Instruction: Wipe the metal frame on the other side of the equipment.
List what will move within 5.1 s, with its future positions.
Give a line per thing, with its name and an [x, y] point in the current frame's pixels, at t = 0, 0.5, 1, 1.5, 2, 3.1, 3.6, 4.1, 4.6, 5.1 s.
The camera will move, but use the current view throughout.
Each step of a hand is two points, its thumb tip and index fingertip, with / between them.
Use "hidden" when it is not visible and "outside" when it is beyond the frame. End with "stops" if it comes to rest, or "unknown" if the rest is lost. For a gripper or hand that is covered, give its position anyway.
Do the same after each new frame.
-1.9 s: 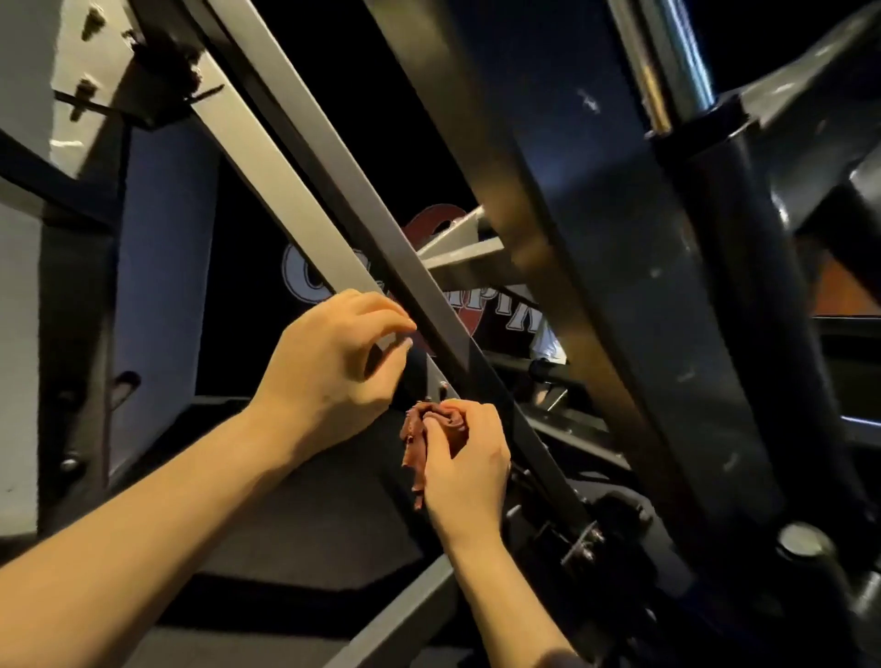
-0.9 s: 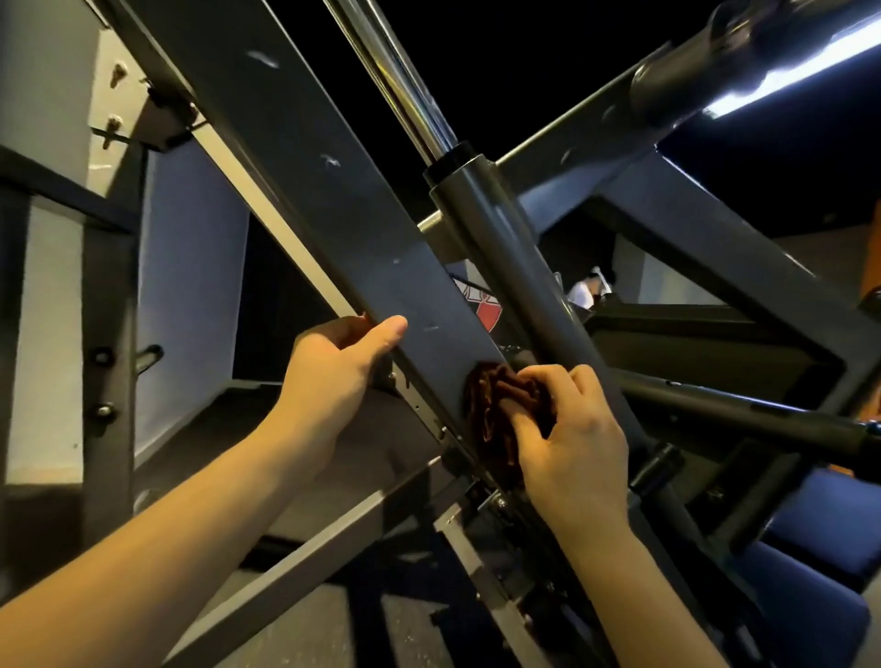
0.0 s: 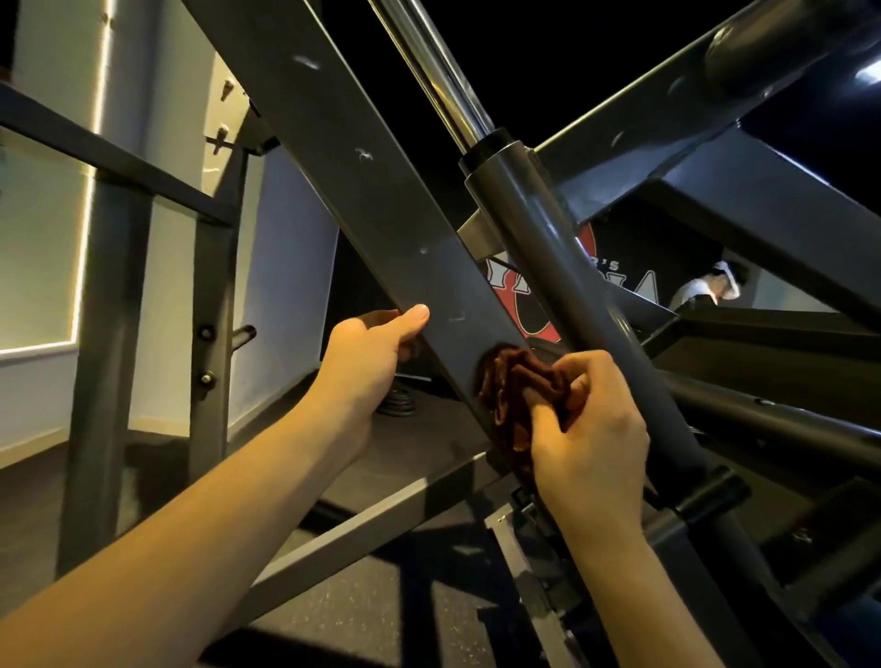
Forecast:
reddish-brown cleaning cloth: [523, 397] [484, 362] [477, 371] [474, 332] [429, 302] [342, 122] [268, 28] outside outside outside
left hand: [415, 303]/[422, 317] [426, 315]/[425, 307] [414, 317]/[340, 232] [385, 269]/[318, 173] [357, 251]/[296, 153] [205, 64]/outside outside outside outside outside
right hand: [527, 395]/[549, 364] [476, 395]/[504, 354] [488, 388]/[490, 361] [481, 348]/[485, 328] [431, 319]/[436, 293] [328, 138]/[361, 103] [276, 30]/[317, 29] outside outside outside

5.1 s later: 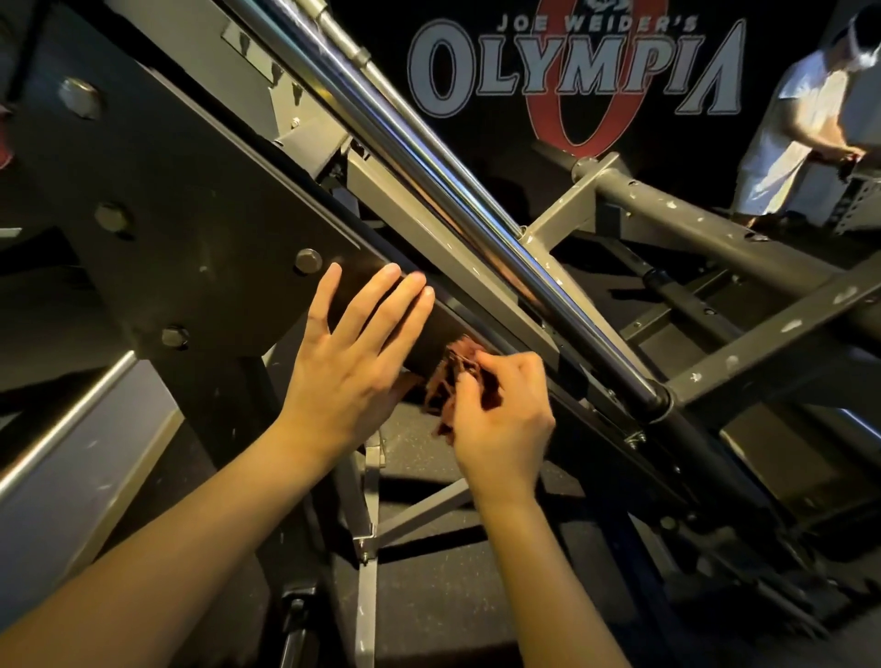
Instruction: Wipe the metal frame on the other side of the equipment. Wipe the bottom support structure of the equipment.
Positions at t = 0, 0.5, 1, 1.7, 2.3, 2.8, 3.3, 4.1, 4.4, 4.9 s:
reddish-brown cleaning cloth: [458, 380] [504, 420] [478, 381] [371, 347] [399, 281] [393, 271] [379, 330] [672, 434] [761, 436] [781, 434]
left hand: [412, 351]/[410, 278] [409, 352]/[411, 280] [353, 330]/[335, 235] [335, 307]/[309, 210] [335, 312]/[312, 211] [307, 319]/[271, 223] [337, 319]/[317, 246] [657, 434]/[647, 400] [749, 445]/[749, 413] [756, 374]/[747, 329]
right hand: [471, 376]/[476, 370] [511, 407]/[515, 400] [479, 384]/[485, 369] [376, 359]/[380, 339] [407, 291]/[411, 276] [393, 289]/[400, 262] [379, 347]/[385, 325] [675, 405]/[689, 382] [763, 424]/[776, 400] [784, 416]/[796, 399]

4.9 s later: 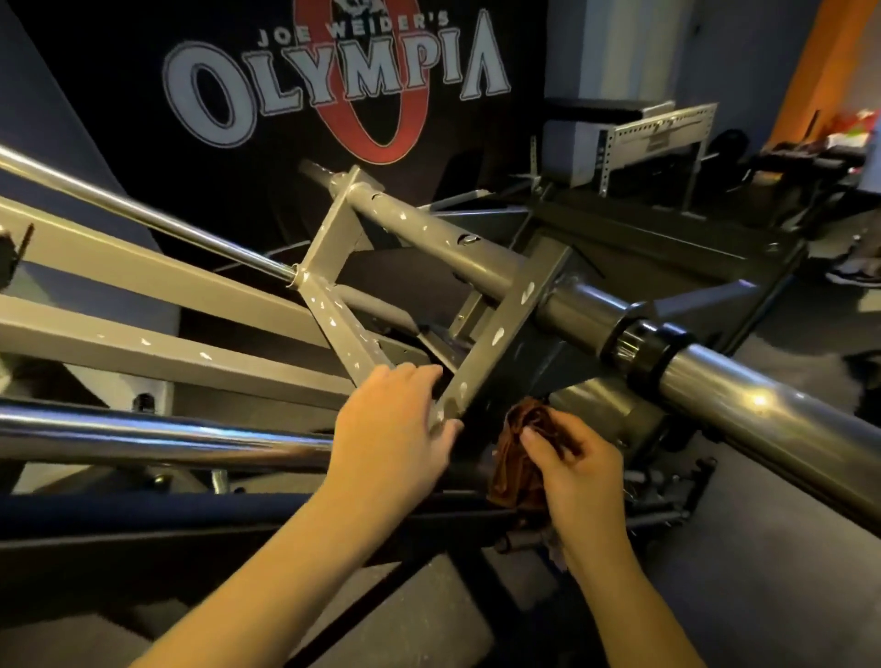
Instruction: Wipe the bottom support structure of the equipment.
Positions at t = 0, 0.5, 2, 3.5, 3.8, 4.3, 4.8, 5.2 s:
reddish-brown cleaning cloth: [526, 452] [499, 427] [515, 393] [476, 433] [463, 392] [489, 318] [506, 271] [483, 337]
left hand: [469, 411]/[453, 360] [464, 406]/[451, 372] [464, 407]/[452, 370] [503, 449]/[498, 400] [449, 367]/[467, 355] [493, 297]/[481, 270] [511, 254]/[512, 224] [488, 355]/[488, 315]
right hand: [524, 431]/[529, 408] [496, 415]/[508, 394] [530, 367]/[533, 369] [494, 422]/[489, 401] [496, 387]/[482, 355] [500, 284]/[501, 280] [569, 261]/[566, 216] [563, 265]/[551, 266]

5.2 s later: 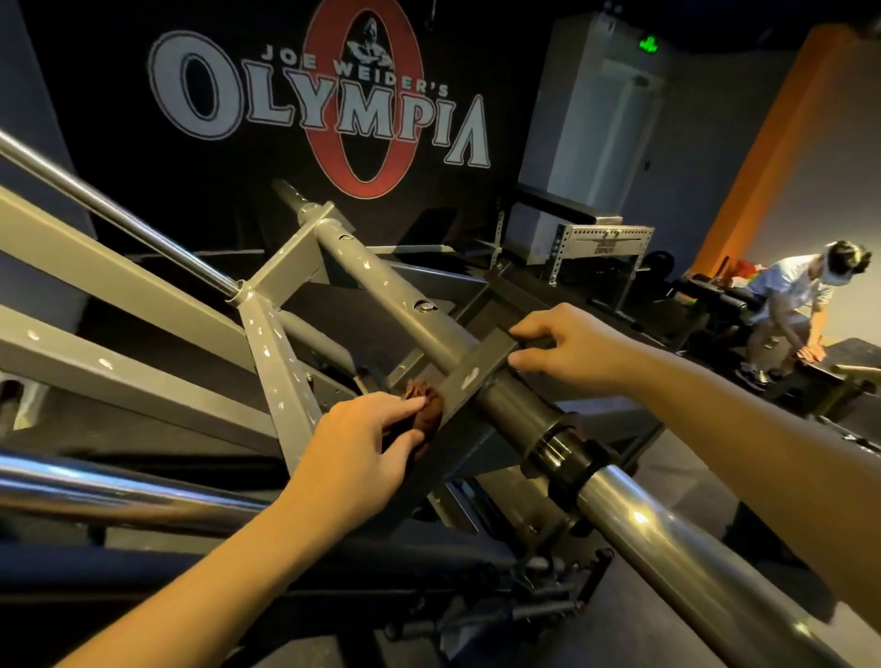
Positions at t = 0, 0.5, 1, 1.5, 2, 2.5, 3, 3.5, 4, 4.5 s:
reddish-brown cleaning cloth: [420, 412] [402, 437] [368, 473] [365, 473] [391, 440] [373, 470] [362, 464] [360, 456] [440, 361] [424, 306]
left hand: [421, 431]/[429, 390] [399, 460]/[411, 415] [368, 494]/[379, 450] [359, 487]/[369, 448] [394, 451]/[400, 418] [380, 475]/[377, 443] [378, 458]/[367, 437] [370, 443]/[363, 433] [445, 344]/[451, 319] [423, 311]/[429, 290]
right hand: [509, 356]/[498, 354] [501, 356]/[499, 354] [497, 352]/[505, 361] [496, 352]/[506, 361] [494, 351]/[506, 362] [494, 352]/[504, 362] [495, 351]/[504, 360] [497, 354]/[506, 364] [488, 303]/[502, 339] [469, 315]/[460, 326]

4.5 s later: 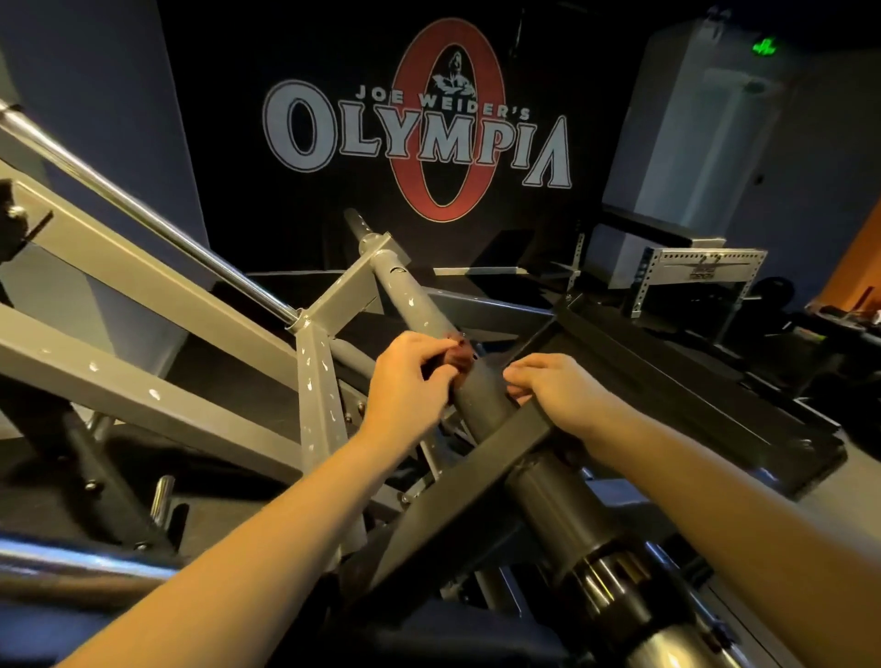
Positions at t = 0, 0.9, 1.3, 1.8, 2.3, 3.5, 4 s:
reddish-brown cleaning cloth: [457, 358] [468, 410] [431, 351] [439, 306] [414, 309] [420, 302] [405, 305]
left hand: [455, 364]/[463, 340] [470, 423]/[468, 400] [436, 344]/[441, 332] [431, 303]/[441, 302] [419, 305]/[423, 290] [423, 301]/[430, 288] [407, 311]/[408, 297]
right hand: [509, 372]/[498, 383] [496, 387]/[492, 371] [465, 381]/[479, 348] [459, 387]/[467, 357] [433, 359]/[450, 347] [398, 343]/[428, 330] [393, 337]/[428, 338]

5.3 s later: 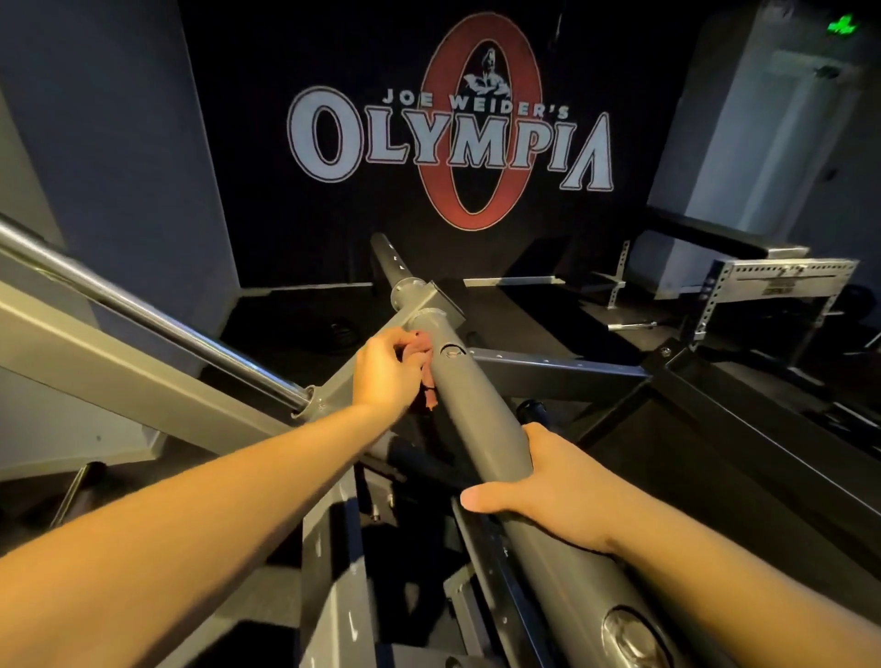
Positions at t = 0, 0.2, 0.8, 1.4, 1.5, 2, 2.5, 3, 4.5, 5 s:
reddish-brown cleaning cloth: [420, 361] [447, 443] [441, 322] [508, 347] [501, 318] [482, 350] [491, 364] [590, 510] [600, 470] [426, 382]
left hand: [421, 351]/[429, 339] [441, 409]/[443, 401] [447, 318]/[451, 313] [448, 327]/[447, 326] [461, 373]/[440, 350] [479, 407]/[466, 378] [477, 408]/[469, 384] [502, 424]/[469, 363] [560, 528]/[564, 438] [421, 370]/[400, 367]
right hand: [458, 499]/[498, 449] [462, 500]/[492, 441] [463, 499]/[496, 445] [513, 331]/[511, 310] [509, 315]/[515, 285] [478, 364]/[466, 348] [487, 375]/[468, 361] [601, 533]/[560, 508] [602, 418]/[578, 423] [444, 377]/[433, 355]

